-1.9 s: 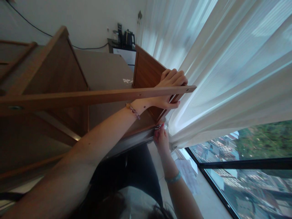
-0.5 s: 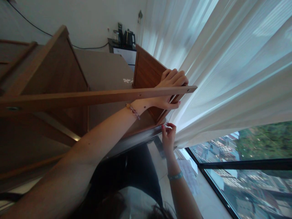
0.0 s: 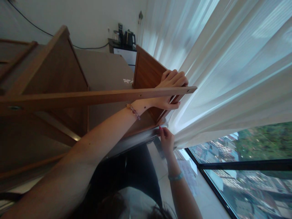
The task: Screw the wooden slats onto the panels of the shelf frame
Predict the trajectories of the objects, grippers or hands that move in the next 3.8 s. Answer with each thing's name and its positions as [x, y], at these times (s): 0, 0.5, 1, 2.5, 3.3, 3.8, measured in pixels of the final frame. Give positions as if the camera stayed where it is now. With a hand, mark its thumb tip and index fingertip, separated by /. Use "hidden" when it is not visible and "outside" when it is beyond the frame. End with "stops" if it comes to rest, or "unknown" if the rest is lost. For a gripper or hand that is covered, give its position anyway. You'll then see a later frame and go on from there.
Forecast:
wooden shelf frame with three panels: [69, 98] [70, 97] [69, 98] [70, 98] [71, 100] [67, 104]
small metal hex key: [161, 128] [159, 128] [161, 127] [163, 127] [171, 129] [180, 130]
left hand: [178, 102]/[184, 90] [178, 103]/[184, 91] [178, 104]/[185, 89] [179, 104]/[184, 89] [181, 105]/[186, 90] [184, 111]/[184, 73]
right hand: [160, 128]/[157, 132] [160, 128]/[161, 126] [164, 127]/[159, 132] [160, 128]/[160, 133] [168, 129]/[165, 130] [175, 128]/[168, 126]

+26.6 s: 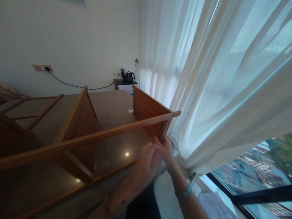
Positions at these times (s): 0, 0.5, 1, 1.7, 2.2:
wooden shelf frame with three panels: [80, 140] [82, 151] [78, 141] [78, 141] [81, 140]
left hand: [159, 150]/[160, 157] [155, 144]/[159, 147] [155, 143]/[158, 148] [168, 153]/[167, 144] [179, 124]/[175, 116]
right hand: [155, 137]/[156, 139] [158, 143]/[157, 139] [165, 144]/[166, 140] [168, 139]/[161, 141] unknown

